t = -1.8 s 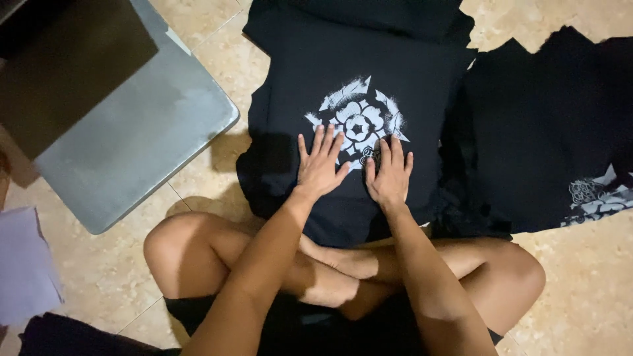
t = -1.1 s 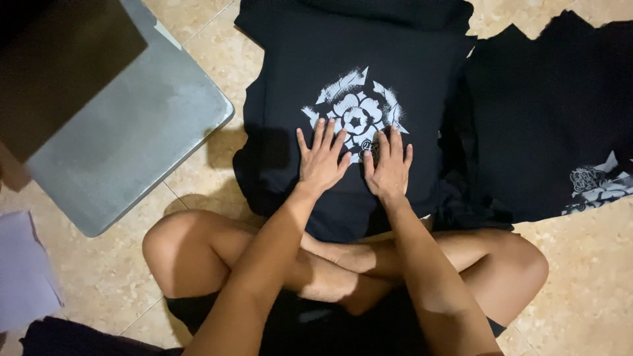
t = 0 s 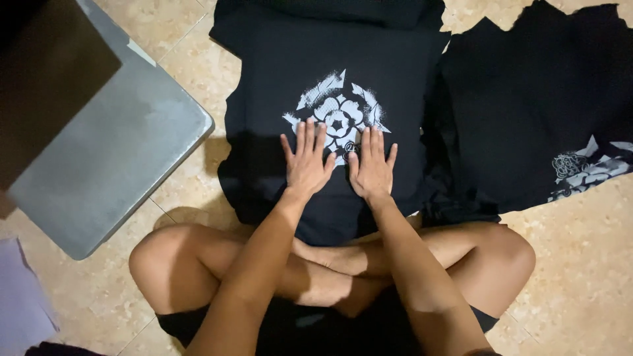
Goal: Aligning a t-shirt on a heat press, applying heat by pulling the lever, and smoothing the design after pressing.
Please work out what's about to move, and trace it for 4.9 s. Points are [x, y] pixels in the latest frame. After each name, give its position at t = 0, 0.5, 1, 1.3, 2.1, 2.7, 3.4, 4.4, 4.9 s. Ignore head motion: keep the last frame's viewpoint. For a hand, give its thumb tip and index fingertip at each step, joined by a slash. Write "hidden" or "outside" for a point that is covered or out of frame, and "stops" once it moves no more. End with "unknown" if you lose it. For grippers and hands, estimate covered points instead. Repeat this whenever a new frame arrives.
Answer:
left hand: [334, 155]/[324, 125] [318, 158]/[301, 126] [319, 158]/[307, 129] [317, 158]/[308, 133] [316, 161]/[308, 136] [329, 167]/[331, 147] [330, 159]/[326, 158] [327, 162]/[321, 142] [361, 207]/[362, 191]
right hand: [352, 152]/[365, 129] [356, 154]/[370, 130] [366, 153]/[382, 129] [329, 180]/[329, 154] [363, 157]/[376, 134] [353, 164]/[363, 142] [349, 164]/[358, 146] [358, 167]/[366, 142] [349, 145]/[360, 116]

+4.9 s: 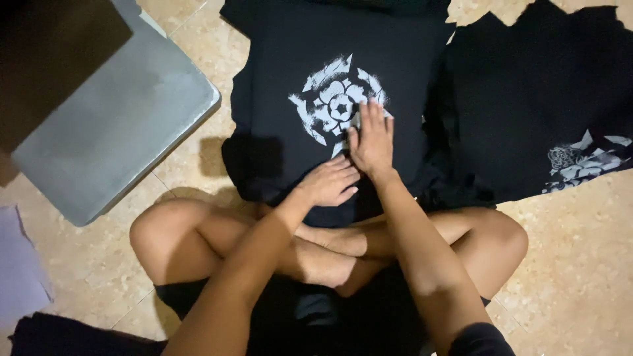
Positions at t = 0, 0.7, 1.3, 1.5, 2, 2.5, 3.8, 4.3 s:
left hand: [360, 191]/[362, 176] [338, 128]/[335, 102] [317, 133]/[309, 105] [312, 134]/[297, 107] [338, 141]/[336, 117] [320, 134]/[308, 108] [303, 126]/[294, 104] [304, 126]/[294, 102]
right hand: [351, 129]/[362, 100] [339, 131]/[350, 105] [360, 132]/[379, 112] [373, 130]/[400, 115] [342, 131]/[351, 106] [377, 129]/[395, 110] [327, 114]/[328, 88] [335, 98]/[344, 67]

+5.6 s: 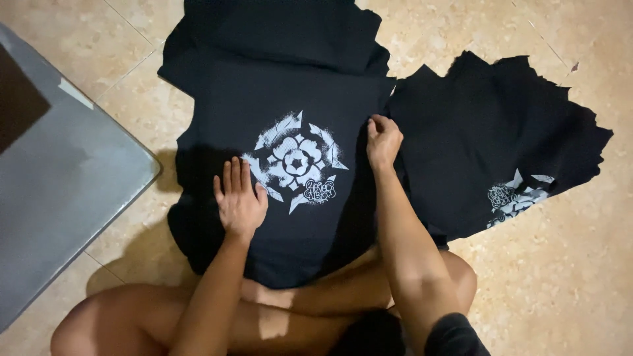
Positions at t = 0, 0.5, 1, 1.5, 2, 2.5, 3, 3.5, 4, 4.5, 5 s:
right hand: [372, 120]/[373, 116] [366, 108]/[367, 112] [315, 136]/[317, 109] [336, 144]/[343, 119] [281, 192]/[282, 163] [299, 155]/[306, 128] [315, 160]/[323, 133] [251, 184]/[249, 159] [319, 121]/[340, 101] [259, 153]/[264, 128] [252, 152]/[258, 129]

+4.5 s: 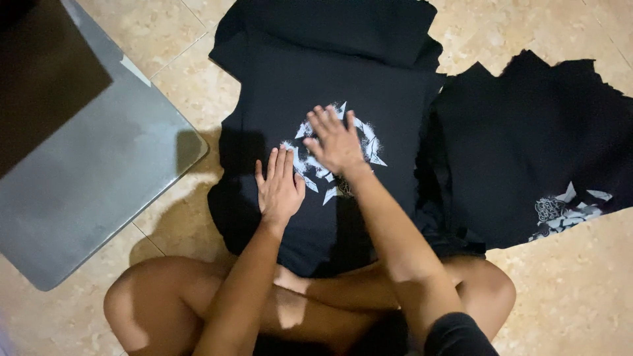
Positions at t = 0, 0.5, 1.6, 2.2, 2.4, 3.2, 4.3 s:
left hand: [297, 176]/[291, 151] [297, 175]/[291, 151] [298, 175]/[292, 151] [310, 163]/[299, 139] [321, 165]/[316, 138] [336, 176]/[331, 148] [267, 69]/[244, 60]
right hand: [302, 140]/[307, 115] [296, 139]/[302, 116] [306, 133]/[310, 111] [327, 155]/[331, 128] [322, 162]/[329, 136] [340, 162]/[349, 135] [310, 166]/[325, 139]

